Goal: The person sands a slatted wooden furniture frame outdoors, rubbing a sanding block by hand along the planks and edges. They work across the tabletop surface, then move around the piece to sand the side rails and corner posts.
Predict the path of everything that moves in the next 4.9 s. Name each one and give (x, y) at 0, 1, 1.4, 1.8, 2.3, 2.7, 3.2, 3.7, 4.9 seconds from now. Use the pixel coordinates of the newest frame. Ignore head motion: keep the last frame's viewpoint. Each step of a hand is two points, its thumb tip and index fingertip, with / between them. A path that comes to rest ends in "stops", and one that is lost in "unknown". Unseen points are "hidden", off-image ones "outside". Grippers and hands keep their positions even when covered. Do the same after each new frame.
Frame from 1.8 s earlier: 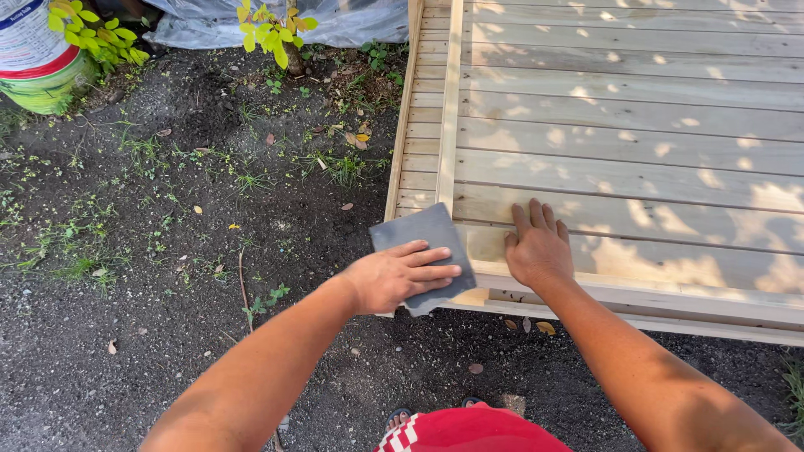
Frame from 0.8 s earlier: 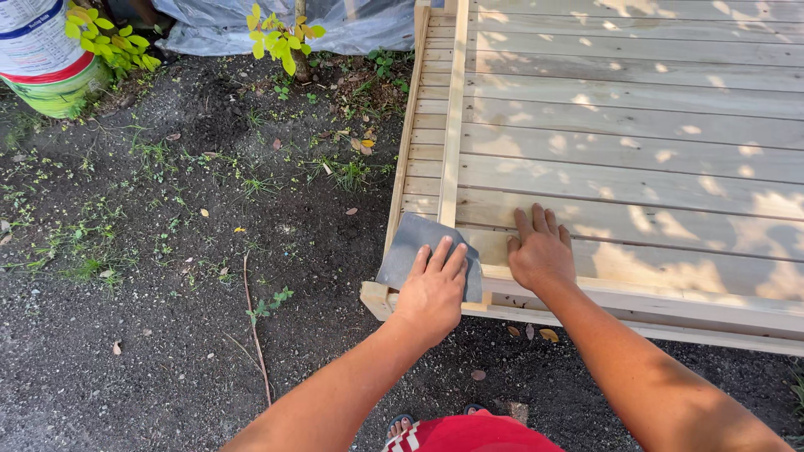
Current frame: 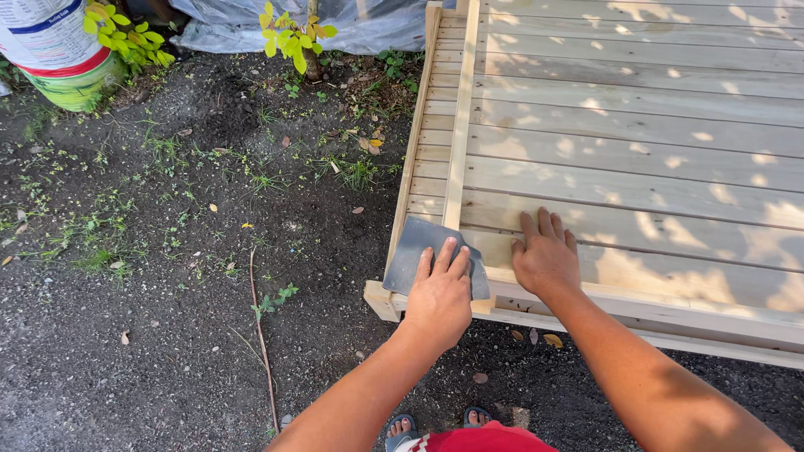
gray sandpaper sheet: (435, 260) (441, 239) (440, 250) (435, 256) (430, 218) (411, 232) (417, 229) (426, 234) (418, 242)
left hand: (465, 286)/(461, 270) (466, 266)/(470, 238) (465, 278)/(469, 250) (458, 290)/(466, 250) (432, 226)/(424, 203) (418, 236)/(429, 243) (424, 229)/(428, 253) (434, 253)/(438, 217) (424, 247)/(429, 228)
right hand: (512, 235)/(524, 202) (507, 236)/(522, 200) (507, 234)/(522, 196) (506, 234)/(521, 196) (505, 234)/(521, 196) (507, 234)/(522, 195) (506, 234)/(524, 194) (462, 227)/(492, 189) (477, 236)/(495, 203)

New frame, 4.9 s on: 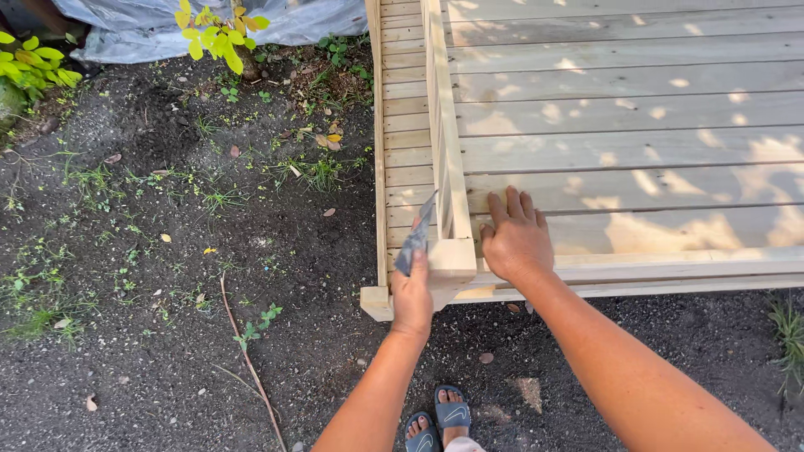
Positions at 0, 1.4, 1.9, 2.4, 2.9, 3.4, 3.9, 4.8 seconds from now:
gray sandpaper sheet: (416, 237) (430, 276) (429, 279) (442, 275) (448, 284) (446, 290) (450, 295) (432, 289)
left hand: (425, 242)/(423, 221) (438, 262)/(439, 274) (427, 268)/(439, 277) (458, 272)/(464, 278) (461, 292)/(454, 294) (457, 295)/(442, 301) (461, 298)/(454, 304) (438, 280)/(455, 296)
right hand: (477, 220)/(488, 182) (496, 200)/(504, 175) (503, 210)/(507, 181) (498, 208)/(502, 178) (472, 264)/(462, 229) (439, 328)/(434, 290) (478, 344)/(475, 329) (425, 375)/(410, 351)

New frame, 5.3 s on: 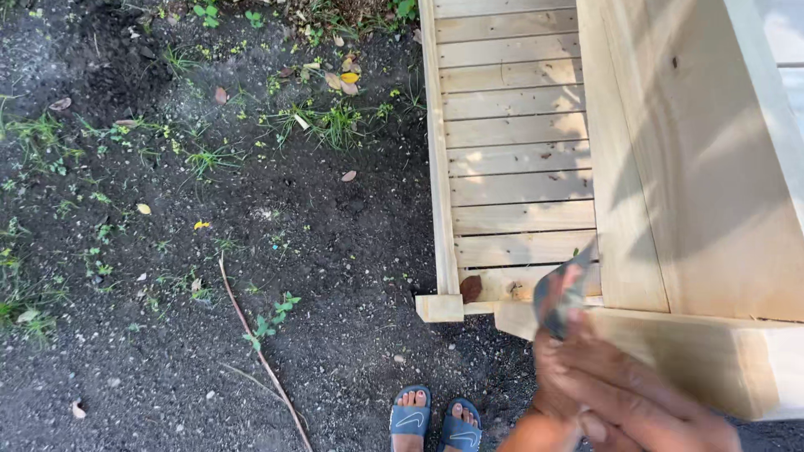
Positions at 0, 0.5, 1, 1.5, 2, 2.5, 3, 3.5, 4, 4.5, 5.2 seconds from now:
gray sandpaper sheet: (563, 289) (591, 290) (630, 282) (625, 293) (498, 305) (484, 297) (578, 291) (573, 279) (599, 258) (578, 200) (594, 241)
left hand: (576, 305)/(570, 273) (625, 339)/(599, 284) (670, 338)/(643, 273) (658, 349)/(632, 278) (499, 288)/(519, 282) (484, 278)/(504, 290) (585, 317)/(578, 260) (586, 271)/(592, 242) (663, 262)/(637, 210) (597, 252)/(584, 253) (633, 280)/(601, 226)
right hand: (576, 412)/(551, 373) (663, 370)/(623, 317) (800, 265)/(687, 199) outside/(680, 197) (703, 260)/(620, 225) (666, 289)/(626, 253) (752, 215)/(672, 191) outside/(767, 135) outside/(770, 117) outside/(755, 126) outside/(754, 121)

